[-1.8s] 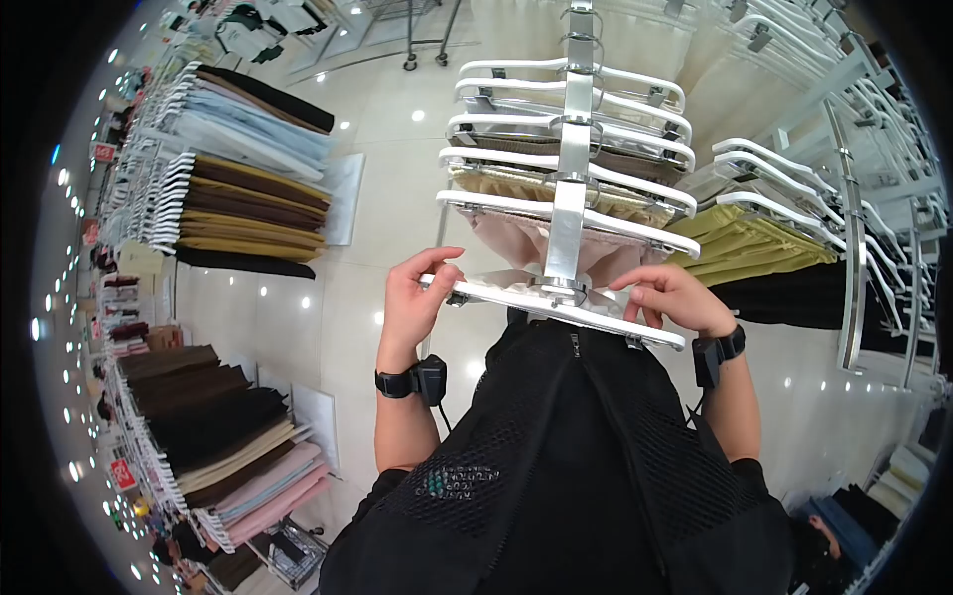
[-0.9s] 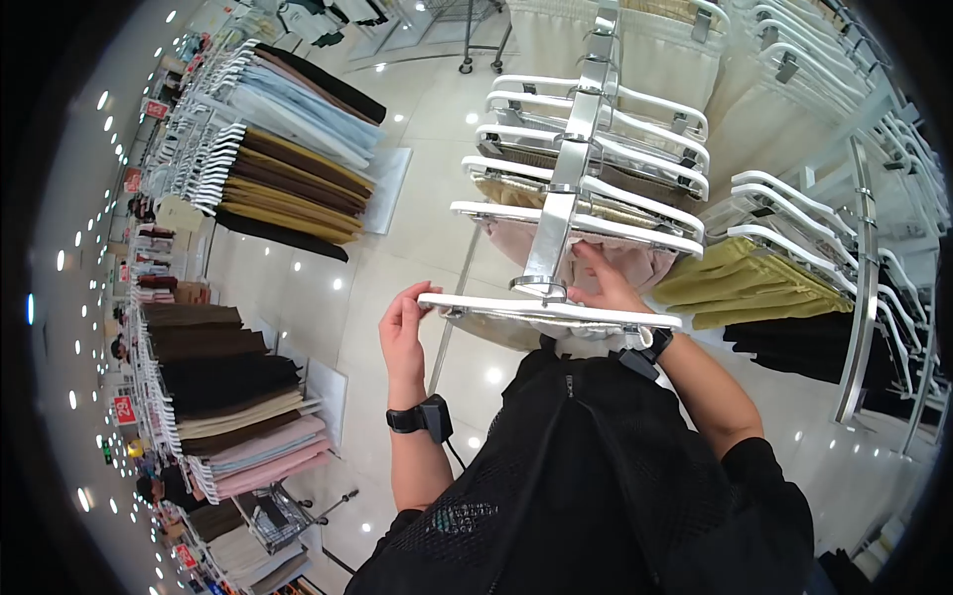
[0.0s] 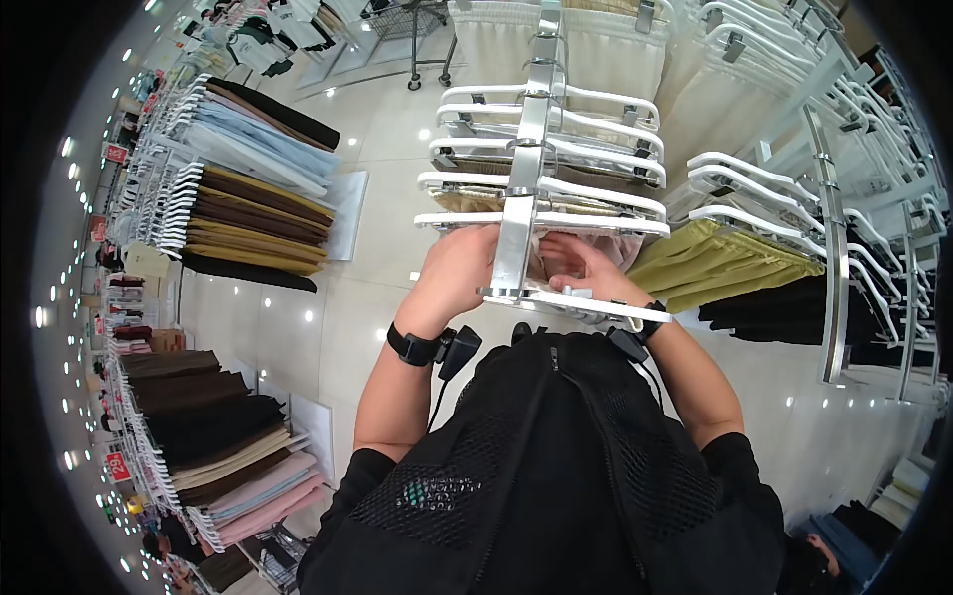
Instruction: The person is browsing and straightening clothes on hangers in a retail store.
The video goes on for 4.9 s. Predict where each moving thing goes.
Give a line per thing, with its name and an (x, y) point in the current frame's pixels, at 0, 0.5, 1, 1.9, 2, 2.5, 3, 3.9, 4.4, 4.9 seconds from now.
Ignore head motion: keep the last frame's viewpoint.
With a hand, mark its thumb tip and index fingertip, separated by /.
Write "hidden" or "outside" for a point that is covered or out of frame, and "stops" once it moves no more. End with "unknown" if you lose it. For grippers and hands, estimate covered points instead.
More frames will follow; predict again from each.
left hand: (513, 264)/(511, 240) (536, 276)/(533, 228) (522, 297)/(538, 265) (494, 266)/(519, 261) (514, 270)/(534, 263) (519, 253)/(528, 261) (518, 250)/(529, 255) (473, 341)/(471, 342) (495, 362)/(492, 363) (524, 393)/(518, 394)
right hand: (550, 284)/(547, 234) (551, 266)/(536, 238) (539, 266)/(535, 270) (546, 293)/(535, 293) (548, 287)/(536, 289) (568, 268)/(558, 270) (570, 278)/(562, 282) (757, 293)/(759, 287) (761, 253)/(758, 253) (760, 284)/(756, 285)

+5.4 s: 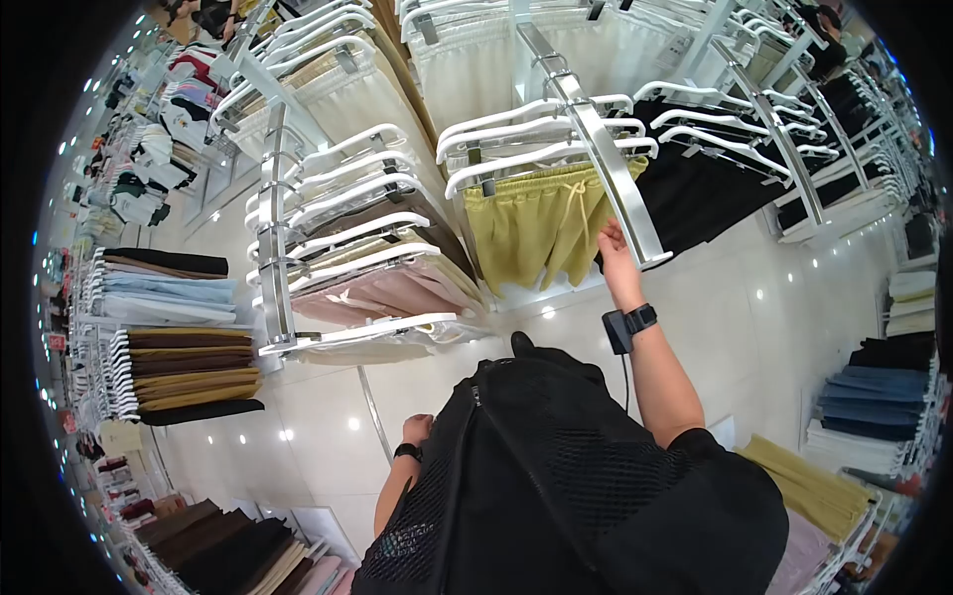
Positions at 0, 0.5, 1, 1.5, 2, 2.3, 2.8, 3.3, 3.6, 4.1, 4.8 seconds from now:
yellow-green drawstring trousers on hanger: (543, 220) (543, 220) (555, 205) (560, 199) (568, 201) (564, 202) (569, 194) (582, 200) (578, 213) (565, 205) (620, 182)
left hand: (433, 416)/(432, 418) (449, 396)/(451, 397) (515, 298)/(511, 293) (591, 200)/(586, 200) (587, 206)/(581, 205) (565, 193)/(558, 188) (575, 181)/(573, 179) (576, 178)/(577, 190) (570, 186)/(561, 192) (519, 247)/(510, 245) (531, 300)/(527, 298)
right hand: (600, 238)/(606, 222) (604, 215)/(606, 202) (580, 192)/(588, 180) (595, 203)/(586, 192) (595, 202)/(586, 206) (592, 189)/(582, 195) (576, 187)/(576, 203) (601, 187)/(594, 197) (602, 190)/(596, 200) (617, 192)/(607, 196) (653, 142)/(650, 122)

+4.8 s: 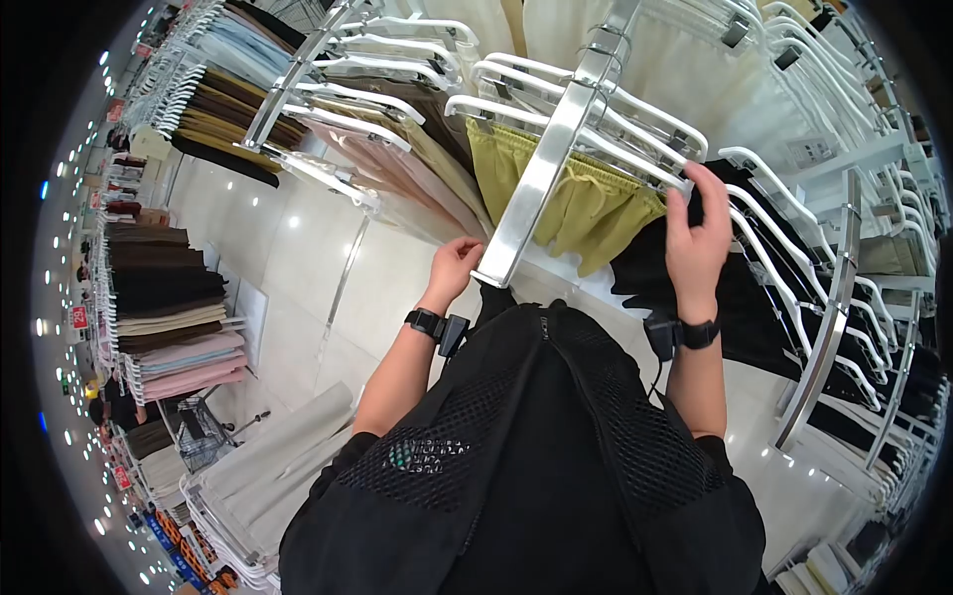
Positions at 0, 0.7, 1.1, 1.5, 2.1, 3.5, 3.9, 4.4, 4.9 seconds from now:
yellow-green drawstring trousers on hanger: (569, 193) (543, 210) (550, 217) stops
off-white trousers on white hanger: (584, 113) (584, 113) (584, 113) (581, 113) (563, 155) (572, 131) (572, 131) (564, 129) (571, 123)
left hand: (478, 250)/(480, 247) (475, 249)/(480, 248) (474, 263)/(475, 261) (472, 263)/(471, 259) (472, 265)/(472, 261) (500, 318)/(505, 233) (507, 300)/(519, 238) (502, 295)/(516, 242) unknown
right hand: (673, 193)/(685, 170) (613, 226)/(611, 210) (628, 223)/(630, 200) (654, 176)/(658, 155) (649, 202)/(644, 189) (654, 153)/(657, 141) (662, 138)/(665, 133) (645, 184)/(645, 161) (656, 165)/(656, 155)

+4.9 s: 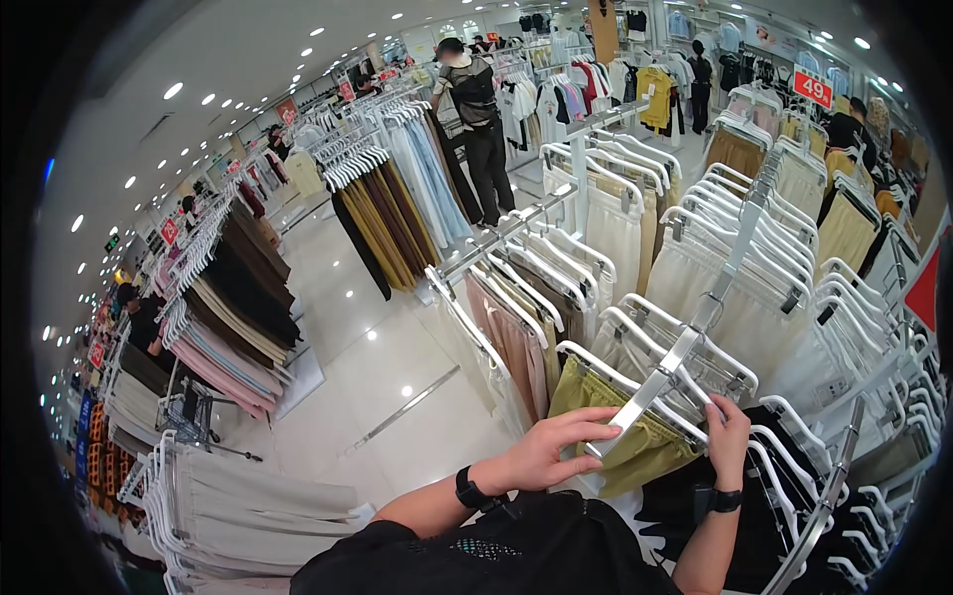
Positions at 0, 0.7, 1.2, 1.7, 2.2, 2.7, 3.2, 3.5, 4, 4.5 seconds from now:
right hand: (711, 406)/(713, 398) (692, 430)/(693, 422) (692, 424)/(695, 418) (695, 418)/(697, 412) (695, 427)/(710, 411) (717, 530)/(724, 522) (806, 593)/(818, 571) (809, 579)/(802, 554) (820, 574)/(798, 566) (818, 559)/(800, 555)

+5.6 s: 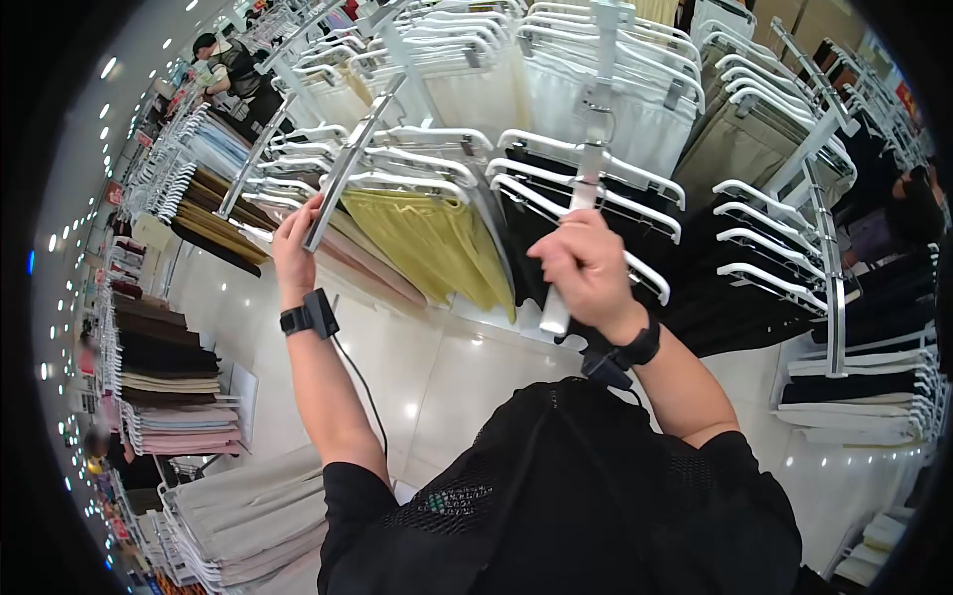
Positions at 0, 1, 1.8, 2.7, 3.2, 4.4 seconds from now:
black trousers on white hanger: (584, 196) (584, 196) (573, 188) (569, 171) stops
left hand: (304, 211)/(318, 211) (593, 318)/(601, 284) (587, 349)/(605, 301) (582, 334)/(564, 321) (582, 336)/(557, 321) (583, 333)/(552, 320)
right hand: (548, 245)/(538, 256) (633, 179)/(634, 169) (620, 200)/(617, 187) (627, 177)/(626, 166) (609, 263)/(597, 242) (609, 212)/(604, 192)

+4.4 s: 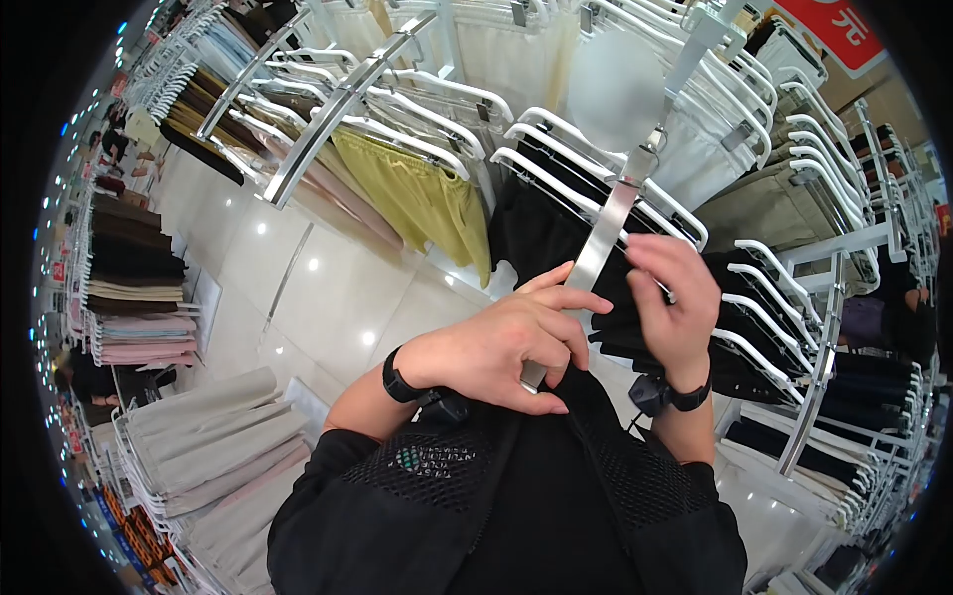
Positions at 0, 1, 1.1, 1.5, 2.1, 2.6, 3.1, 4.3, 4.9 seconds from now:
left hand: (558, 402)/(529, 383) (470, 342)/(491, 310) (465, 289)/(468, 275) (427, 351)/(420, 357) (394, 357)/(395, 366) (404, 354)/(407, 362) (396, 421)/(399, 425) (251, 377)/(258, 377) (97, 383)/(88, 359)
right hand: (630, 273)/(634, 251) (547, 280)/(547, 261) (547, 267)/(550, 261) (536, 257)/(536, 262) (580, 236)/(571, 249) (576, 236)/(567, 244) (577, 234)/(563, 235) (608, 355)/(609, 350) (376, 324)/(383, 325)

